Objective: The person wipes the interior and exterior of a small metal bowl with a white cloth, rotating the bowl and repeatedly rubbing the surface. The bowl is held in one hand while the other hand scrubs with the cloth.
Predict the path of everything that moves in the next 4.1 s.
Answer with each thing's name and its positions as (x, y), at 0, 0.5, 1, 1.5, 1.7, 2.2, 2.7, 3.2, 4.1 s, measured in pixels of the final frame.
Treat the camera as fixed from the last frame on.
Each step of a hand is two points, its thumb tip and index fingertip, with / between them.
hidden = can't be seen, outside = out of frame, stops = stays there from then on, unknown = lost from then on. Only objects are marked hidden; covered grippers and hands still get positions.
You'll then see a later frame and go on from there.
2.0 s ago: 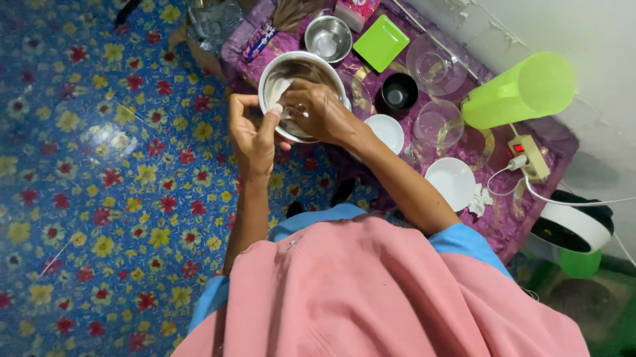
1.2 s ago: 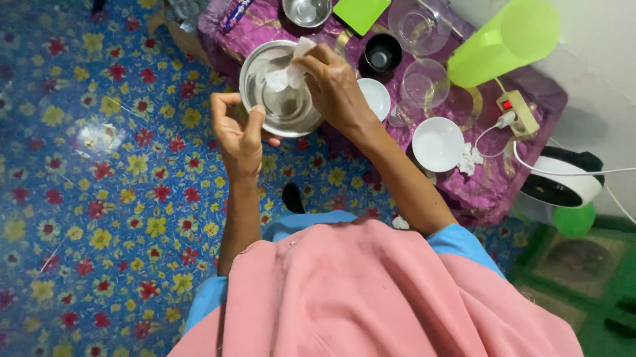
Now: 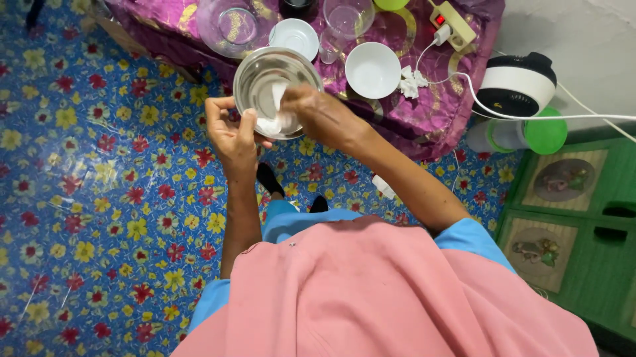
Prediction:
stainless steel bowl: (278, 92) (177, 81) (205, 125) (165, 104) (106, 71) (148, 84) (164, 74) (107, 64) (118, 85)
white wiping cloth: (275, 111) (264, 83) (225, 61) (178, 34) (170, 57) (145, 41) (92, 14) (101, 71) (118, 99)
left hand: (247, 110)/(238, 104) (154, 112)/(143, 116) (161, 130)/(153, 119) (131, 126)/(117, 123) (97, 113)/(82, 115) (113, 108)/(98, 108) (134, 92)/(120, 91) (83, 96)/(66, 91) (90, 109)/(74, 107)
right hand: (295, 113)/(280, 117) (275, 85)/(261, 70) (208, 95)/(203, 87) (193, 68)/(180, 61) (183, 87)/(168, 85) (168, 57)/(151, 51) (125, 30)/(106, 26) (129, 92)/(118, 94) (134, 111)/(129, 117)

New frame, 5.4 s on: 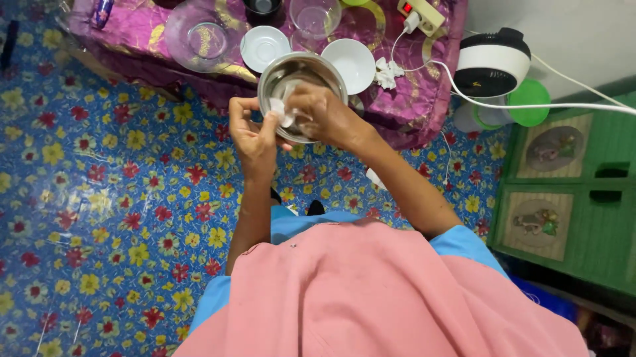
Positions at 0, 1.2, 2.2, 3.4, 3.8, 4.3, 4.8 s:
stainless steel bowl: (303, 97) (150, 97) (53, 95) (18, 92) (16, 110) (68, 112) (86, 97)
white wiping cloth: (283, 106) (133, 58) (38, 109) (11, 98) outside (11, 114) (104, 119)
left hand: (272, 113)/(263, 107) (122, 115)/(109, 114) (30, 124)/(17, 119) (1, 125)/outside outside (35, 137)/(27, 133) (55, 122)/(43, 118)
right hand: (297, 117)/(283, 115) (152, 75)/(127, 69) (64, 125)/(47, 120) (40, 100)/(6, 93) (32, 81)/outside (41, 123)/(4, 130) (125, 121)/(100, 125)

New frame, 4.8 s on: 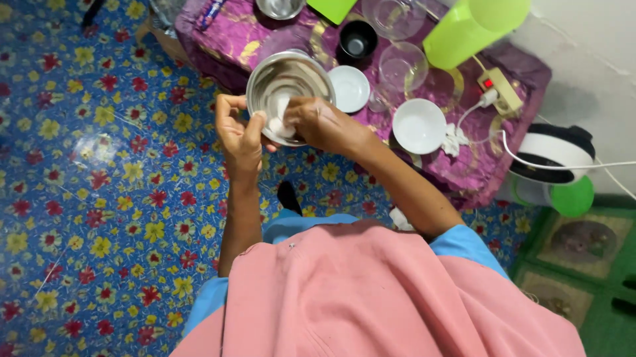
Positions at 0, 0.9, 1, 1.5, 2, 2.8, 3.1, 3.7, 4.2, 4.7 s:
stainless steel bowl: (291, 98) (355, 109) (356, 119) (276, 87) (265, 87) (221, 87) (205, 89) (174, 86) (214, 108) (196, 98)
white wiping cloth: (281, 117) (346, 105) (339, 89) (313, 98) (242, 81) (204, 66) (197, 107) (227, 42) (237, 46) (243, 64)
left hand: (258, 112)/(249, 105) (328, 123)/(318, 119) (329, 126)/(321, 121) (252, 109)/(239, 111) (239, 107)/(227, 110) (200, 116)/(187, 114) (184, 116)/(168, 116) (155, 123)/(142, 128) (185, 131)/(170, 131) (172, 128)/(157, 130)
right hand: (296, 124)/(278, 122) (353, 118)/(347, 96) (343, 106)/(342, 73) (329, 93)/(317, 82) (261, 80)/(243, 75) (218, 77)/(206, 69) (221, 119)/(209, 119) (244, 56)/(234, 44) (250, 73)/(244, 74) (243, 103)/(235, 88)

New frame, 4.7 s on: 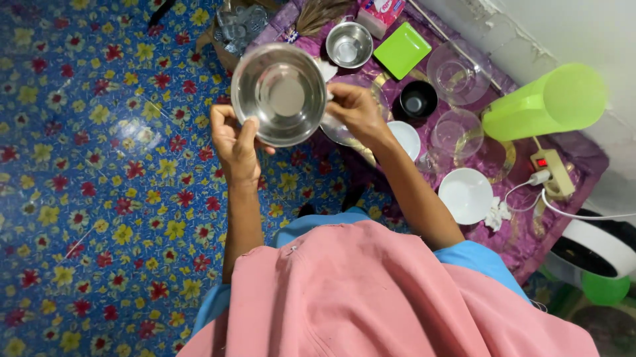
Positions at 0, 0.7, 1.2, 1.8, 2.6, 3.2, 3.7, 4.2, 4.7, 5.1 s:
stainless steel bowl: (279, 94) (318, 113) (373, 113) (434, 141) (395, 136) (321, 99) (306, 101) (308, 93) (325, 79) (326, 80)
white wiping cloth: (326, 71) (359, 66) (425, 103) (450, 141) (375, 92) (308, 108) (285, 101) (302, 57) (299, 74) (302, 68)
left hand: (253, 117)/(239, 117) (291, 126)/(277, 124) (348, 131)/(335, 127) (407, 150)/(400, 145) (371, 139)/(361, 135) (292, 115)/(284, 110) (276, 118)/(265, 120) (283, 111)/(271, 109) (296, 98)/(287, 97) (295, 99)/(286, 95)
right hand: (316, 106)/(313, 92) (355, 94)/(354, 89) (420, 127)/(421, 113) (458, 149)/(461, 138) (382, 104)/(381, 94) (324, 119)/(314, 122) (299, 110)/(289, 109) (320, 65)/(308, 49) (311, 96)/(302, 88) (309, 86)/(307, 74)

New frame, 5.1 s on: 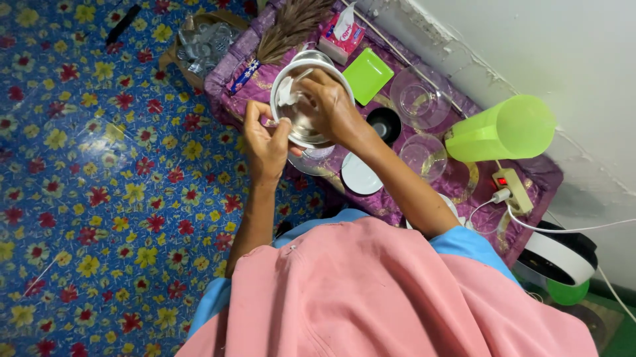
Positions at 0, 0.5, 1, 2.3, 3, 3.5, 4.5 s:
stainless steel bowl: (312, 102) (302, 105) (301, 113) (359, 132) (351, 134) (343, 128) (339, 122)
white wiping cloth: (288, 89) (276, 94) (281, 112) (341, 107) (332, 114) (323, 117) (337, 83)
left hand: (283, 121)/(274, 117) (272, 122)/(263, 120) (277, 125)/(264, 120) (336, 145)/(324, 143) (329, 147)/(316, 147) (319, 141)/(305, 140) (311, 136)/(296, 133)
right hand: (296, 107)/(293, 95) (282, 119)/(279, 109) (285, 135)/(281, 134) (350, 121)/(350, 99) (347, 122)/(343, 110) (329, 127)/(328, 114) (356, 88)/(346, 75)

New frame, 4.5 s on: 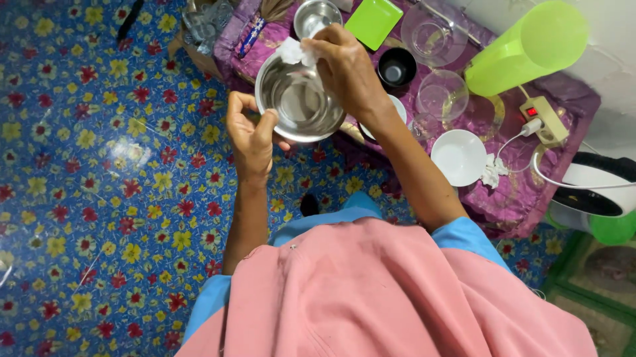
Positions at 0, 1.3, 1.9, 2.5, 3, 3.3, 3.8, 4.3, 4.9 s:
stainless steel bowl: (301, 94) (279, 60) (283, 62) (288, 70) (309, 80) (290, 68) (283, 73) (284, 77) (294, 85)
white wiping cloth: (296, 52) (275, 76) (285, 63) (290, 18) (286, 30) (273, 57) (278, 65) (264, 66) (272, 93)
left hand: (274, 112)/(257, 111) (249, 88)/(230, 90) (257, 89)/(236, 92) (259, 92)/(243, 94) (282, 98)/(265, 99) (266, 91)/(250, 91) (259, 99)/(243, 99) (259, 101)/(244, 103) (266, 102)/(250, 102)
right hand: (317, 55)/(304, 42) (300, 85)/(284, 95) (299, 47)/(299, 46) (322, 20)/(305, 5) (303, 34)/(289, 26) (293, 32)/(283, 34) (298, 71)/(276, 45) (279, 67)/(268, 53) (283, 103)/(271, 102)

